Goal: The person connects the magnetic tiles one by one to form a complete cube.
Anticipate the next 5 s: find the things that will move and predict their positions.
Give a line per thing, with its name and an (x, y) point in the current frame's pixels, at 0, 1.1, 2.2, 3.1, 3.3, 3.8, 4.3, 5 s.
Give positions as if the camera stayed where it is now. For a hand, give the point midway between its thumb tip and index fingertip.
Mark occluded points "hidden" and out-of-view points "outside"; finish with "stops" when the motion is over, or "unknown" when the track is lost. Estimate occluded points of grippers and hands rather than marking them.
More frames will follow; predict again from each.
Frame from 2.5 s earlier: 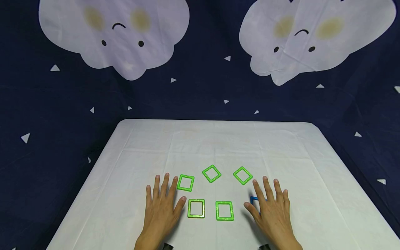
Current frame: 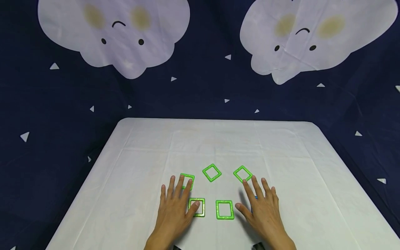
green square magnetic tile: (196, 207) (196, 207) (196, 207) (196, 207) (197, 207) (197, 207) (201, 209) (204, 209)
left hand: (195, 192) (206, 199) (198, 199) (193, 207) (192, 207) (192, 207) (196, 209) (201, 209)
right hand: (240, 194) (230, 196) (229, 199) (229, 201) (229, 201) (231, 200) stops

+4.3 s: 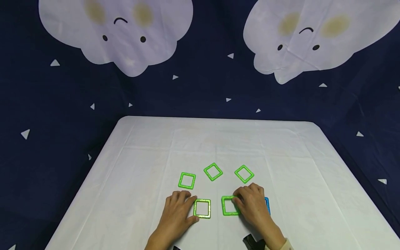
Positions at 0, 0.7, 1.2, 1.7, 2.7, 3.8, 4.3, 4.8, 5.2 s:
green square magnetic tile: (202, 208) (206, 209) (212, 210) (218, 212) stops
green square magnetic tile: (231, 206) (230, 204) (231, 199) (227, 195) (220, 195) stops
left hand: (198, 208) (202, 209) (208, 209) (214, 211) (213, 210) (212, 196) (216, 195) (215, 195) (213, 196)
right hand: (234, 198) (233, 197) (236, 194) (233, 190) (226, 191) stops

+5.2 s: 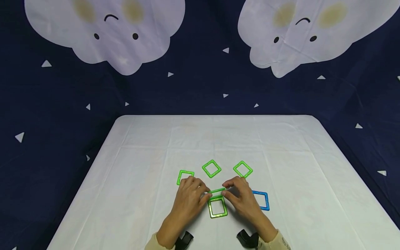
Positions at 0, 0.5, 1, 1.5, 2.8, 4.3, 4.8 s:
green square magnetic tile: (217, 207) (216, 209) (214, 209) (213, 209) (212, 213) stops
green square magnetic tile: (216, 194) (213, 195) (211, 196) (210, 198) (206, 201) stops
green square magnetic tile: (211, 169) (211, 169) (211, 169) (211, 169) (211, 168) (217, 164) (222, 167)
left hand: (211, 194) (207, 197) (206, 199) (205, 201) (203, 206) stops
right hand: (224, 190) (229, 181) (224, 166) (213, 160) (210, 162) (223, 160) (230, 166)

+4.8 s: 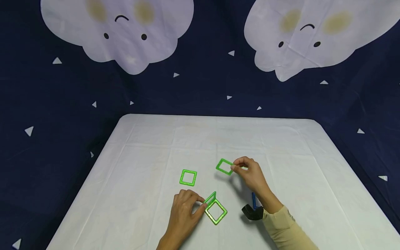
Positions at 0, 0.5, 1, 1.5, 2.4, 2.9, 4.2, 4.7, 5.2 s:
green square magnetic tile: (216, 212) (216, 212) (216, 212) (216, 211) (217, 210) (218, 210) (223, 206) stops
green square magnetic tile: (210, 200) (210, 200) (210, 200) (210, 200) (212, 199) (213, 199) (216, 206) stops
green square magnetic tile: (226, 167) (228, 178) (230, 189) (226, 197) (223, 199) (222, 198) (221, 194) stops
left hand: (206, 205) (206, 204) (206, 204) (207, 205) (209, 206) (209, 204) (217, 192) (215, 194) (214, 195)
right hand: (233, 166) (236, 179) (237, 191) (234, 198) (229, 202) (229, 200) (228, 189) (225, 187) (229, 180)

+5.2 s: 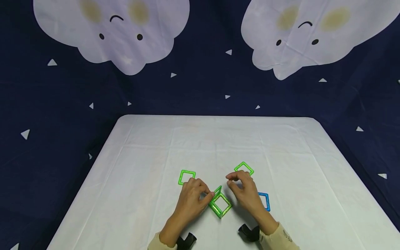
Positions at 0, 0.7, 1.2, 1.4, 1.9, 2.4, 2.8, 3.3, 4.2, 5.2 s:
green square magnetic tile: (244, 170) (244, 170) (243, 171) (243, 171) (243, 171) (245, 170) (245, 169) (244, 169) (242, 168) (230, 188)
right hand: (228, 181) (248, 165) (250, 168) (250, 168) (250, 169) (252, 168) (252, 165) (251, 164) (249, 166) (235, 188)

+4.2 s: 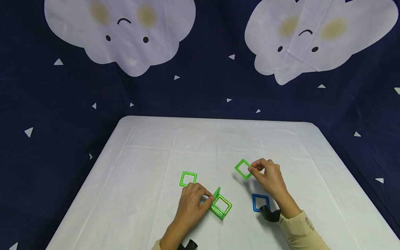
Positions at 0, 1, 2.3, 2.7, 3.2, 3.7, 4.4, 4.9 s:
green square magnetic tile: (244, 169) (232, 189) (226, 194) (226, 194) (224, 192) stops
right hand: (251, 168) (237, 190) (231, 195) (231, 194) (229, 191) (227, 188) (231, 176) (220, 162)

